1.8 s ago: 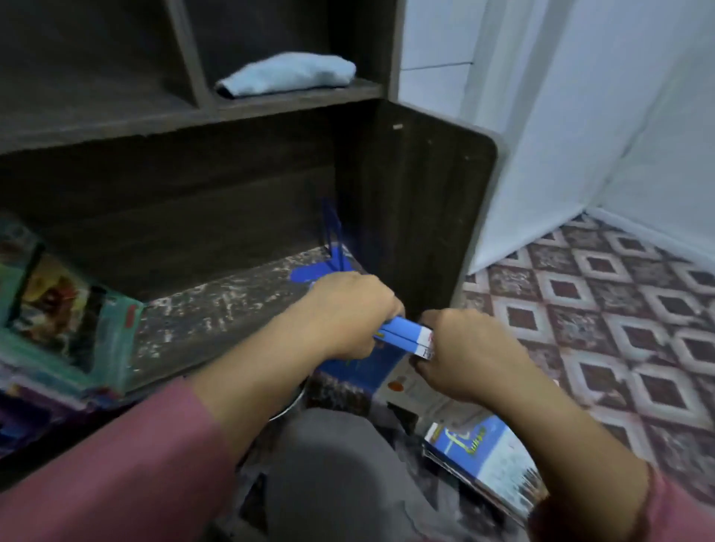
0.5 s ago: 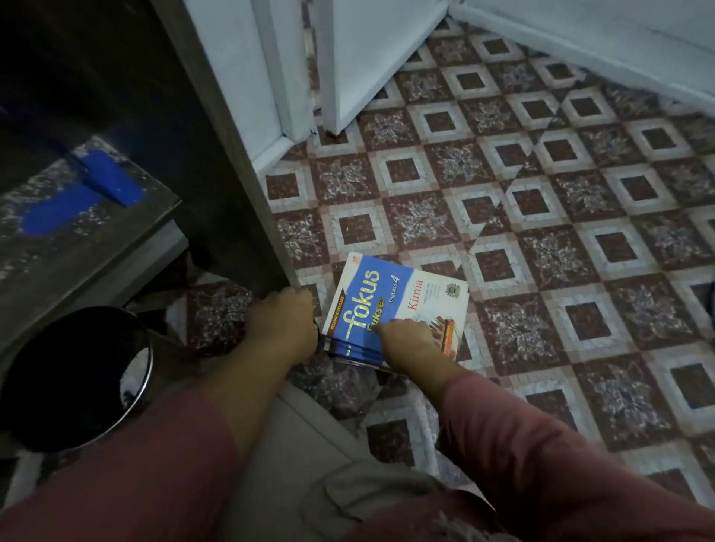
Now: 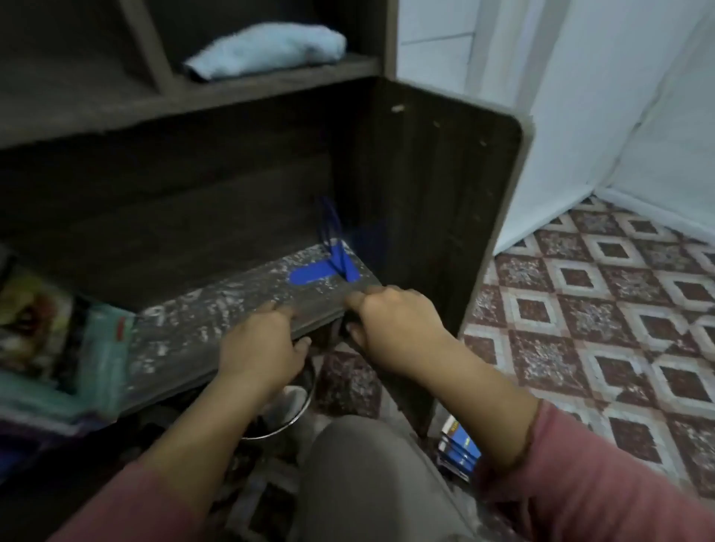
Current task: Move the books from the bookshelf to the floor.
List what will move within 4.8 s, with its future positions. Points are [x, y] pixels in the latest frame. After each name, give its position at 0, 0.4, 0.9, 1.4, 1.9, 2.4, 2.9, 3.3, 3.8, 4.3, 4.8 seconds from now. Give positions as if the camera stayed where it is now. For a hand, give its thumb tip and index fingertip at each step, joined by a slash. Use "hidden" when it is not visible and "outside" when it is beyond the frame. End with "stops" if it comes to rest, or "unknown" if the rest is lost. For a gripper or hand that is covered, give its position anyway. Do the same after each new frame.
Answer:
light green books: [56, 341] [56, 341] [56, 341] [58, 327] [98, 310] [406, 389] [570, 432] [543, 424] stops
left hand: [311, 333]/[297, 308] outside outside outside [47, 411]/outside [357, 367]/[376, 353] [500, 410]/[509, 382] [463, 414]/[464, 384] [445, 415]/[450, 393] [368, 363]/[363, 333] outside
right hand: [350, 317]/[343, 299] [94, 313]/[72, 290] outside [3, 298]/outside [105, 236]/[85, 218] [424, 402]/[427, 372] [576, 446]/[554, 408] [538, 481]/[522, 431] [534, 489]/[515, 448] [412, 386]/[411, 375] [92, 332]/[88, 302]

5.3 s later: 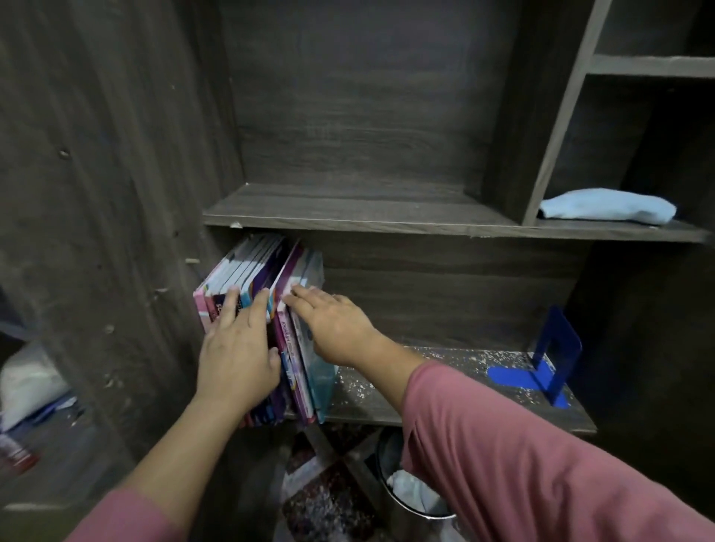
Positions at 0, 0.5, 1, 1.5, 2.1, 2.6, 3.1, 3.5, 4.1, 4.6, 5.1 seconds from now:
teal books: [316, 352] [321, 340] [351, 342] [507, 416] outside outside outside stops
pink, purple and light blue books: [290, 341] [290, 341] [290, 341] [290, 341] [290, 341] [290, 341] [290, 341] [290, 341] [290, 341] [309, 346] [352, 313]
left hand: [279, 345]/[260, 284] [289, 356]/[263, 287] [329, 359]/[273, 280] [444, 407]/[458, 382] outside outside outside [491, 422]/[477, 388] [256, 340]/[250, 281] [263, 345]/[245, 279] [324, 379]/[308, 337]
right hand: [317, 325]/[285, 287] [331, 317]/[304, 289] [375, 291]/[368, 292] [603, 411]/[599, 392] outside outside outside [561, 439]/[554, 409] [326, 343]/[306, 293] [313, 304]/[291, 287] [385, 275]/[383, 279]

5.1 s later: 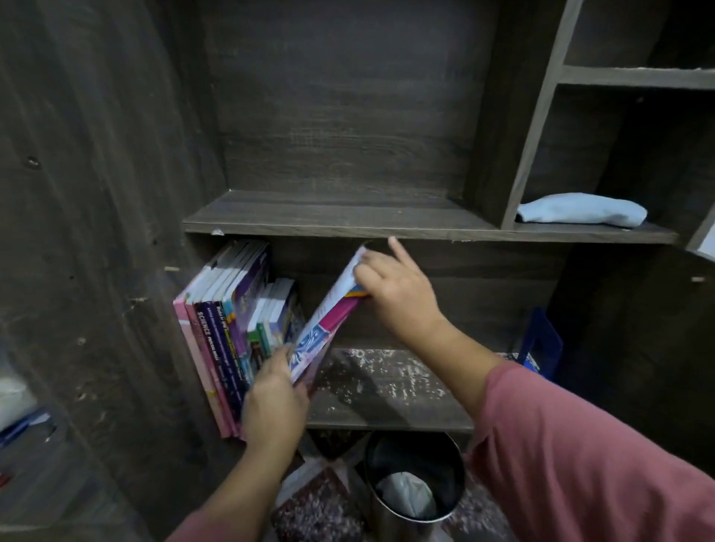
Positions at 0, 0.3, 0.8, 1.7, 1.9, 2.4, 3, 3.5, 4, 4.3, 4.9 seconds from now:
pink, purple and light blue books: [330, 318] [465, 363] outside outside outside stops
small comic books: [274, 324] [274, 324] [274, 324] [274, 324] [274, 324] [274, 324] [274, 324] [274, 324] [279, 342] [293, 343] [383, 370]
left hand: [308, 385]/[291, 343] [385, 376]/[403, 350] outside outside outside [456, 441]/[446, 399] [252, 390]/[232, 315] [242, 380]/[231, 308] [251, 375]/[233, 303] [252, 380]/[233, 305] [354, 414]/[340, 335]
right hand: [366, 280]/[364, 283] [533, 374]/[542, 355] outside outside outside [526, 440]/[521, 412] [299, 360]/[292, 327] [294, 345]/[261, 305] [284, 330]/[254, 304] [297, 321]/[266, 299] [415, 384]/[422, 345]

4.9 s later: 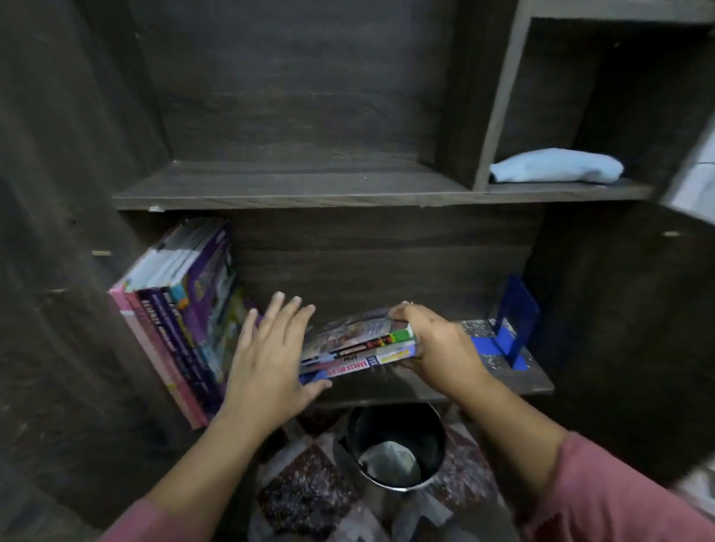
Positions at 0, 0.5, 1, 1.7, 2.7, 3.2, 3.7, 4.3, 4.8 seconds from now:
small comic books: [355, 346] [665, 531] outside outside hidden hidden hidden hidden hidden
black SPM and purple workbooks: [212, 313] [212, 313] [212, 313] [212, 313] [212, 313] [212, 313] [212, 313] [234, 308] [238, 287]
left hand: [325, 395]/[306, 314] [661, 530]/[657, 491] outside outside [350, 399]/[338, 365] [291, 344]/[266, 312] [259, 331]/[198, 295] [233, 324]/[198, 306] [232, 320]/[221, 312]
right hand: [387, 359]/[394, 319] outside outside outside [397, 391]/[393, 351] [376, 392]/[371, 371] [380, 404]/[373, 386] [367, 415]/[365, 401] [371, 403]/[364, 388]

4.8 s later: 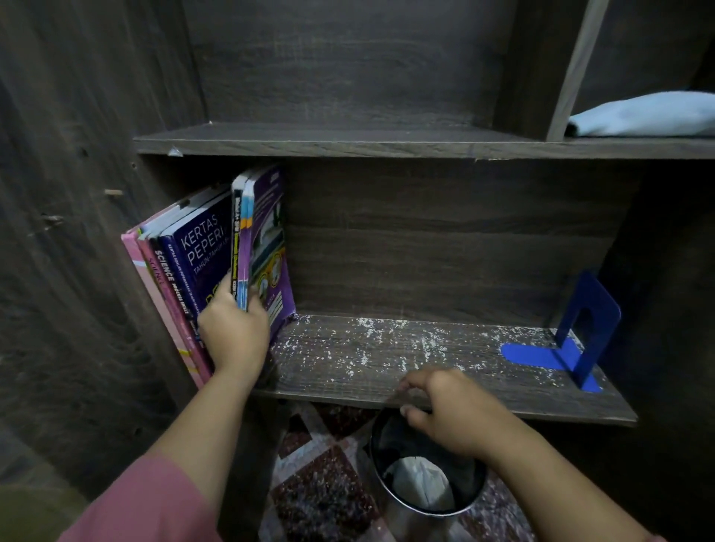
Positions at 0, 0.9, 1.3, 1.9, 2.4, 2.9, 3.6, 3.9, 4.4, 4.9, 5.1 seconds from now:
black SPM and purple workbooks: [263, 255] [399, 298] [436, 349] hidden hidden outside outside outside outside outside outside
left hand: [253, 290]/[243, 281] [358, 317]/[381, 283] [345, 327]/[369, 306] outside outside outside outside outside outside outside outside
right hand: [399, 403]/[393, 384] [459, 339]/[481, 303] [468, 354]/[449, 318] outside unknown

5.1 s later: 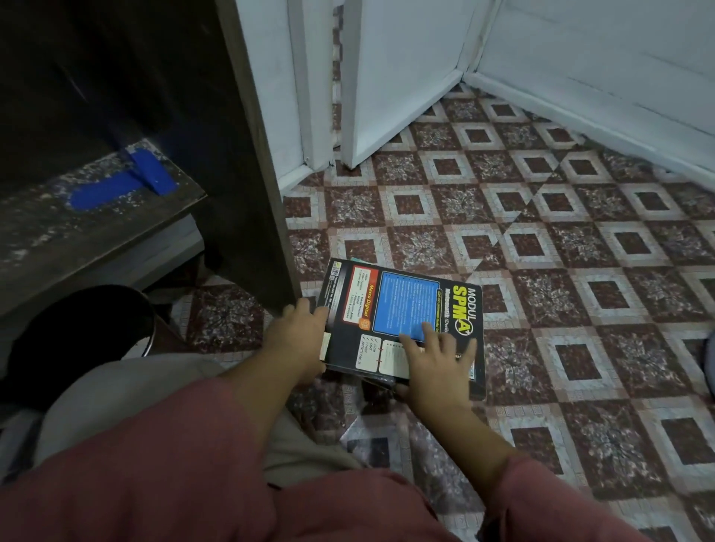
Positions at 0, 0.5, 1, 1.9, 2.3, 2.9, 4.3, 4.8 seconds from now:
black SPM and purple workbooks: [400, 324] [425, 354] stops
navy exam and science books: outside outside outside outside outside outside [442, 231] [400, 309]
left hand: [323, 364]/[323, 310] [15, 288]/outside outside unknown
right hand: [397, 381]/[403, 327] [64, 268]/[49, 213] outside outside outside outside [493, 240]/[463, 211] [396, 386]/[405, 317]

